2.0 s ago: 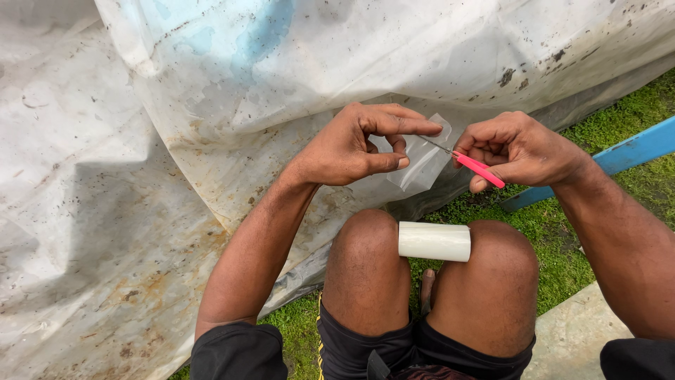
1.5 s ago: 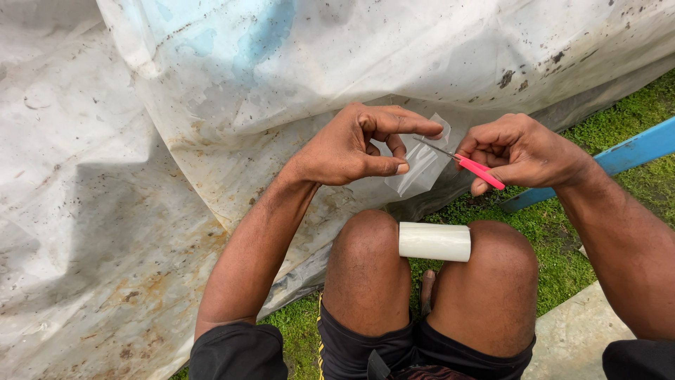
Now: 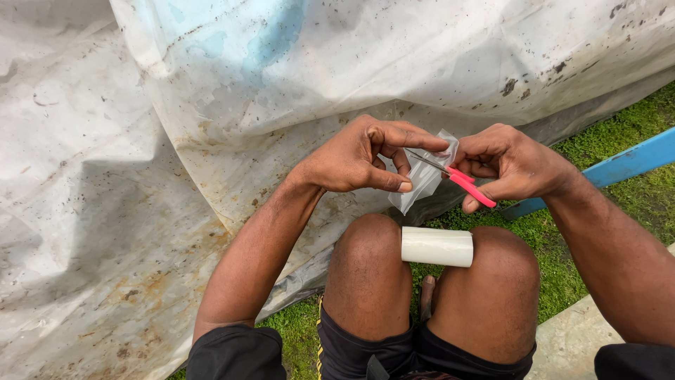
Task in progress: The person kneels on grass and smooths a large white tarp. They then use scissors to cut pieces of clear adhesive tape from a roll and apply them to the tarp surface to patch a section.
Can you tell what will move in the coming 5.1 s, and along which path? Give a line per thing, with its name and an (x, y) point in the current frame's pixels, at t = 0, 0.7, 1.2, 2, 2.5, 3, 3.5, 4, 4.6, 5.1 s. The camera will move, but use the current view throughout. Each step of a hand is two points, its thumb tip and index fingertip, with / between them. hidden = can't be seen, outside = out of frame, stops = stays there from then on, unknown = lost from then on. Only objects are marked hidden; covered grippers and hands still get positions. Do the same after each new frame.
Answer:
pink-handled scissors: (454, 174) (471, 105) (454, 29) outside (402, 2) (395, 11) (390, 15) (388, 10) (388, 6) outside
clear tape strip: (426, 171) (380, 119) (387, 97) (369, 82) (345, 82) (347, 83) (346, 84) (345, 84) (346, 85) (345, 89)
small clear tape piece: hidden (375, 41) (381, 11) outside outside outside outside stops
left hand: (411, 192)/(441, 146) (368, 116)/(330, 2) (369, 92)/outside (365, 69)/outside (354, 48)/outside (357, 52)/outside (357, 57)/outside (354, 59)/outside (356, 62)/outside (355, 64)/outside
right hand: (466, 211)/(465, 186) (466, 132)/(470, 98) (403, 20)/(403, 21) outside outside outside outside outside outside outside

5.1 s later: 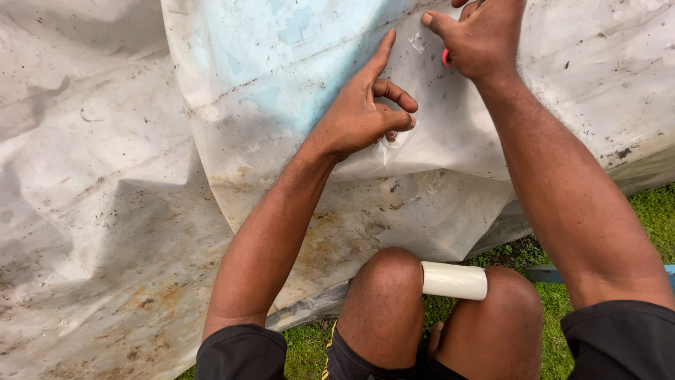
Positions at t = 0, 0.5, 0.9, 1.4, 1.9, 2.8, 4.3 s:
pink-handled scissors: (448, 53) (450, 61) (452, 61) (439, 62) (446, 70) (451, 60) (441, 73)
clear tape strip: (391, 144) (390, 142) (389, 142) (389, 143) (387, 142) (388, 145) (376, 146)
left hand: (406, 123)/(389, 33) (403, 122)/(387, 34) (402, 122)/(386, 35) (403, 122)/(385, 36) (401, 121)/(384, 36) (400, 121)/(382, 38) (395, 124)/(375, 42)
right hand: (424, 16)/(448, 3) (430, 25)/(456, 15) (430, 27)/(461, 16) (413, 32)/(447, 10) (422, 43)/(458, 22) (426, 28)/(460, 12) (407, 55)/(450, 40)

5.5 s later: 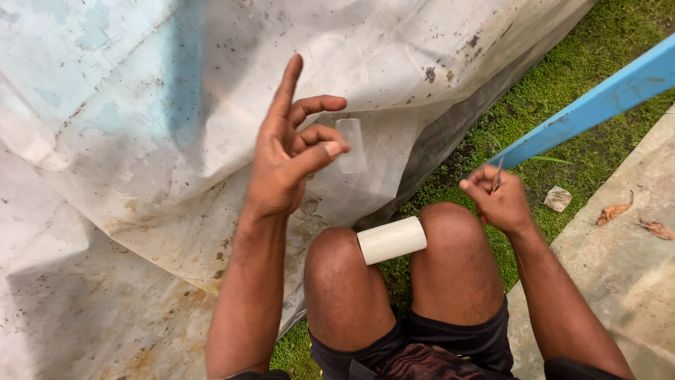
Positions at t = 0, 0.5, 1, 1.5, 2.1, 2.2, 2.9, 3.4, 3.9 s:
pink-handled scissors: (496, 182) (491, 169) (492, 180) (480, 177) (492, 175) (486, 174) (486, 176) (474, 167) (471, 166)
clear tape strip: (351, 145) (414, 151) (423, 154) (420, 157) (430, 177) (427, 180) (428, 189) (422, 197) (420, 194)
left hand: (336, 148)/(294, 57) (402, 156)/(386, 131) (409, 160)/(417, 137) (409, 167)/(418, 142) (411, 188)/(413, 149) (409, 188)/(409, 155) (405, 189)/(399, 145) (406, 199)/(420, 186) (403, 197)/(422, 180)
right hand: (465, 186)/(467, 188) (455, 159)/(463, 154) (455, 170)/(459, 173) (458, 177)/(454, 173) (482, 193)/(478, 180) (471, 188)/(462, 171) (442, 181)/(445, 178) (436, 178)/(437, 174) (432, 175)/(432, 173)

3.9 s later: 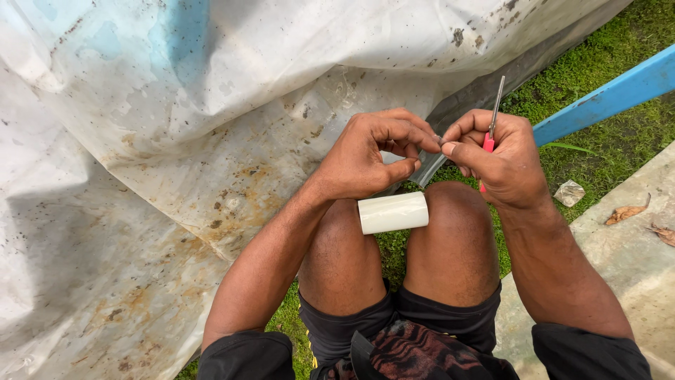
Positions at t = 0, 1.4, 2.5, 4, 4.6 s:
pink-handled scissors: (489, 141) (471, 177) (440, 195) (435, 191) (433, 189)
clear tape strip: (430, 165) (418, 148) (414, 159) (417, 158) (417, 152)
left hand: (412, 165)/(435, 149) (389, 157)/(435, 128) (401, 172)/(437, 135) (411, 179)/(435, 133) (409, 176)/(431, 125)
right hand: (446, 147)/(447, 145) (493, 207)/(455, 166) (451, 234)/(420, 180) (439, 228)/(417, 165) (438, 226)/(416, 171)

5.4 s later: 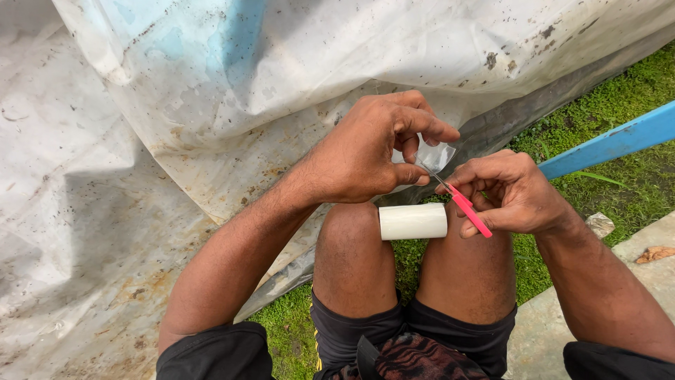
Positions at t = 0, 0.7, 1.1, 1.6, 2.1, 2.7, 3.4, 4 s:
pink-handled scissors: (459, 198) (455, 195) (461, 208) (463, 205) (458, 208) (454, 192) (465, 182) (478, 197)
left hand: (426, 183)/(455, 137) (424, 183)/(453, 142) (429, 193)/(459, 148) (425, 187)/(454, 143) (417, 179)/(456, 135) (417, 168)/(422, 114) (419, 163)/(445, 139) (424, 179)/(456, 151)
right hand: (463, 235)/(448, 193) (457, 224)/(450, 194) (468, 248)/(455, 201) (468, 243)/(464, 211) (455, 240)/(454, 208) (458, 222)/(459, 175) (481, 203)/(477, 157) (488, 235)/(468, 184)

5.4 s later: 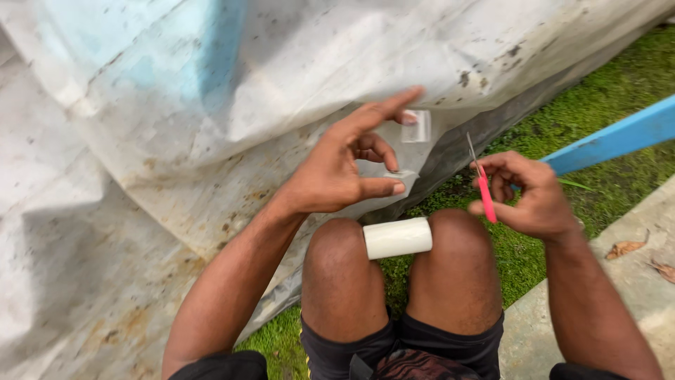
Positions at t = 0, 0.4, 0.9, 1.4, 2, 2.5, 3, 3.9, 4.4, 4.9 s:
pink-handled scissors: (483, 184) (482, 213) (482, 238) stops
clear tape strip: (400, 175) (433, 156) (472, 134) (476, 123) hidden hidden hidden hidden hidden hidden
small clear tape piece: (416, 126) (441, 103) (481, 76) (481, 72) (479, 68) (504, 9) outside outside outside outside
left hand: (400, 190)/(415, 97) (425, 151)/(412, 57) (459, 127)/(446, 30) (466, 124)/(463, 26) (468, 114)/(442, 15) (490, 66)/(456, 1) (462, 34)/(438, 4) (453, 36)/(436, 10) (448, 37)/(434, 12) (443, 31)/outside
right hand: (473, 209)/(478, 168) (458, 249)/(470, 239) (488, 148)/(487, 147) (495, 75)/(496, 76) (492, 66)/(498, 73) outside outside outside outside outside

